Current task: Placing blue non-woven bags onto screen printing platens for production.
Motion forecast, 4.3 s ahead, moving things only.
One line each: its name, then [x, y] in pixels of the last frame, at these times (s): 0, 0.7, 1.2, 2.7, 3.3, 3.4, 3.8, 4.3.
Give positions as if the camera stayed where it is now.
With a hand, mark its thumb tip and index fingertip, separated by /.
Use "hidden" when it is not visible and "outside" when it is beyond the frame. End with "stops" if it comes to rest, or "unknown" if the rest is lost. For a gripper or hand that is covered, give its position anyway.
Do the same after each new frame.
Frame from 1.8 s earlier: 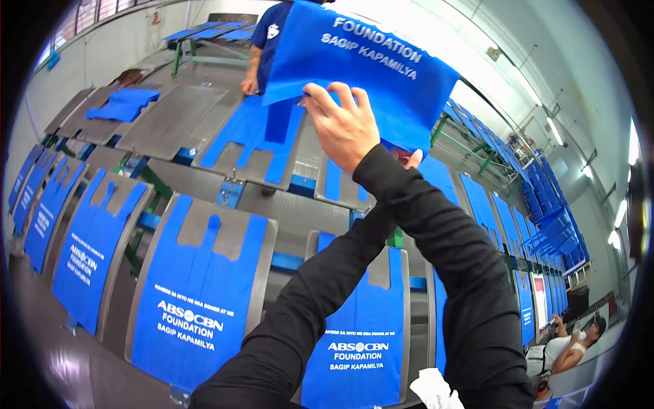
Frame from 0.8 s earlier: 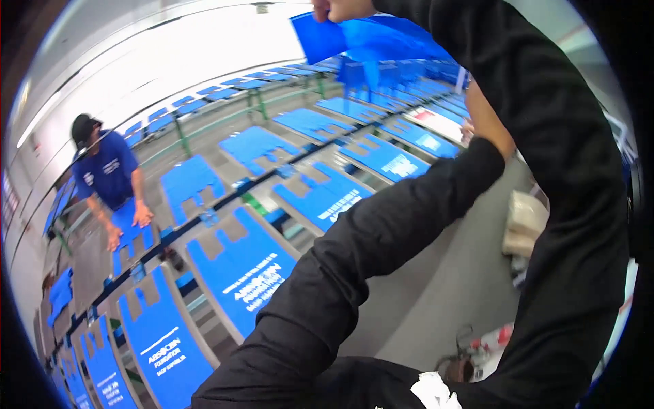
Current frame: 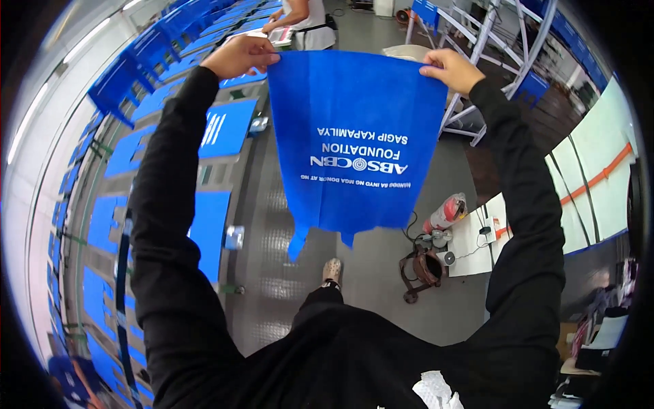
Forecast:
blue printed non-woven bag: [353, 143] [464, 114] [519, 118] [530, 107] [538, 87] hidden hidden hidden
left hand: [280, 71]/[275, 74] [454, 63]/[452, 64] [511, 85]/[511, 86] [516, 93]/[514, 92] [518, 108]/[515, 110] [498, 137]/[495, 140] [464, 135]/[461, 139] [452, 183]/[452, 187]
right hand: [419, 86]/[425, 86] [511, 119]/[511, 115] [551, 122]/[552, 118] [539, 101]/[537, 100] [530, 98]/[527, 97] [515, 112]/[511, 111] [464, 123]/[458, 123] [383, 152]/[377, 155]

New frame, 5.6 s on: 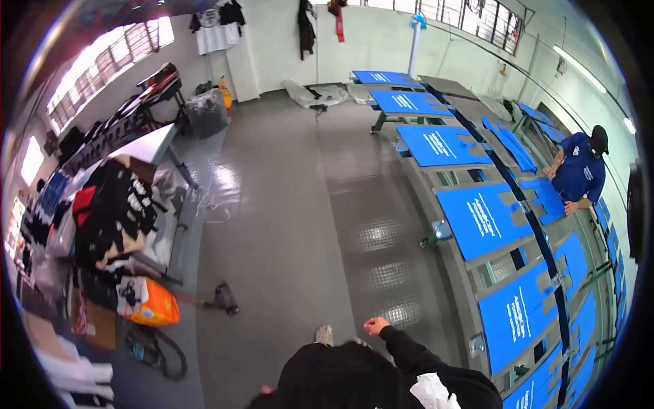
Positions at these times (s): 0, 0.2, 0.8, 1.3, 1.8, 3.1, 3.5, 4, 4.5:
blue printed non-woven bag: [386, 78] [386, 78] [386, 78] [386, 78] [380, 80] [397, 35] [415, 44] [355, 98] [308, 136]
left hand: [273, 380]/[270, 381] [240, 242]/[241, 243] [277, 192]/[274, 196] [344, 82]/[344, 84] [361, 91]/[365, 95] [364, 18]/[365, 17] [388, 12]/[389, 10] [391, 66]/[393, 65] [354, 140]/[355, 139]
right hand: [364, 323]/[365, 323] [371, 275]/[371, 279] [343, 136]/[344, 138] [350, 87]/[349, 88] [354, 73]/[354, 73] [400, 19]/[402, 18] [375, 20]/[377, 20] [303, 55]/[301, 55] [257, 145]/[256, 147]

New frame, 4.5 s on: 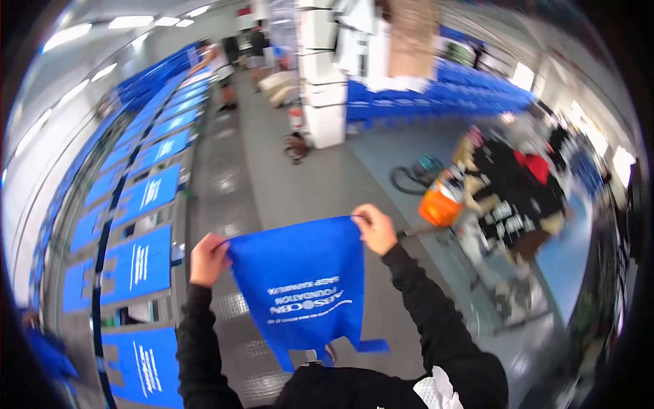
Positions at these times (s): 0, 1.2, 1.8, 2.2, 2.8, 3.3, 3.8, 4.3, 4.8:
blue printed non-woven bag: [304, 286] [245, 106] [240, 81] [249, 69] [285, 60] [325, 55] [350, 49] [349, 47] [349, 57]
left hand: [226, 244]/[225, 247] [222, 97]/[221, 97] [223, 78]/[223, 78] [238, 65]/[237, 66] [277, 55]/[276, 56] [316, 49]/[317, 50] [339, 44]/[338, 45] stops
right hand: [355, 218]/[356, 216] [268, 88]/[268, 88] [259, 72]/[259, 72] [268, 65]/[268, 64] [304, 56]/[305, 56] [343, 49]/[343, 48] [365, 43]/[365, 43] [359, 42]/[360, 42] [354, 56]/[354, 55]

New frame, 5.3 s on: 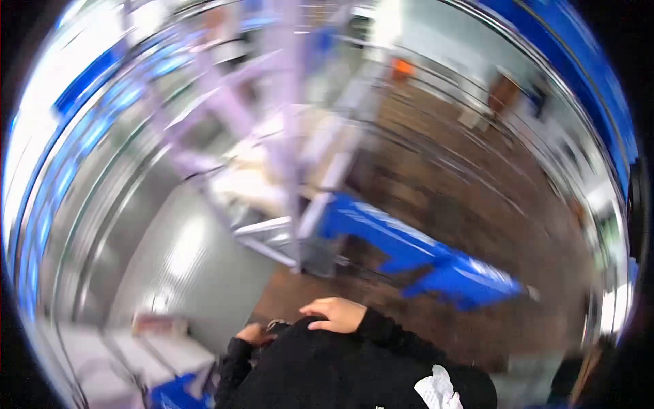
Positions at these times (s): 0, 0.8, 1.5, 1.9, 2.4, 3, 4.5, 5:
left hand: [273, 335]/[267, 327] [210, 344]/[211, 348] [84, 334]/[86, 334] [109, 342]/[109, 342] [90, 399]/[90, 397] unknown
right hand: [311, 327]/[304, 312] [135, 240]/[136, 237] [130, 247]/[132, 245] [75, 298]/[76, 298] [66, 346]/[67, 344] unknown

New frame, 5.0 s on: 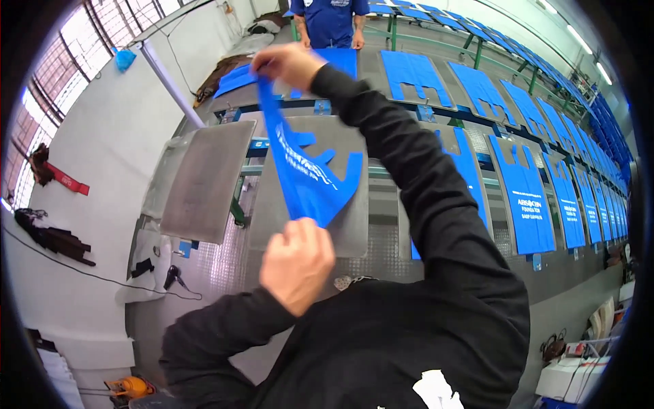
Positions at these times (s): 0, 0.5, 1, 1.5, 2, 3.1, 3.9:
blue printed non-woven bag: [307, 169] [392, 158] [481, 259] [544, 323] [597, 316] hidden hidden
left hand: [312, 245]/[307, 244] [137, 154]/[146, 132] [438, 105]/[455, 89] [585, 241]/[588, 239] [616, 274]/[616, 273] unknown
right hand: [260, 73]/[252, 70] [551, 140]/[552, 128] [571, 325]/[577, 321] [581, 349]/[581, 349] unknown

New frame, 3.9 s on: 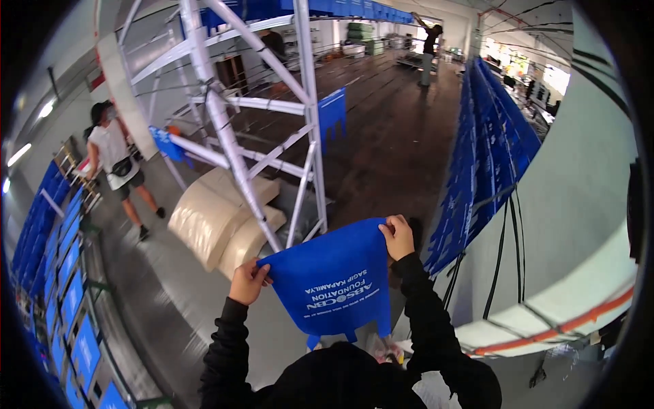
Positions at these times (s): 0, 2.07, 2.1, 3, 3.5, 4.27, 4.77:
blue printed non-woven bag: [335, 284] [359, 139] [360, 139] [395, 132] hidden hidden hidden
left hand: [268, 266]/[268, 269] [335, 125]/[329, 126] [336, 125]/[328, 124] [413, 287]/[408, 297] [438, 352]/[441, 352] outside outside
right hand: [382, 226]/[387, 223] [362, 110]/[360, 108] [359, 112]/[358, 109] [417, 226]/[411, 230] [355, 319]/[347, 318] outside outside

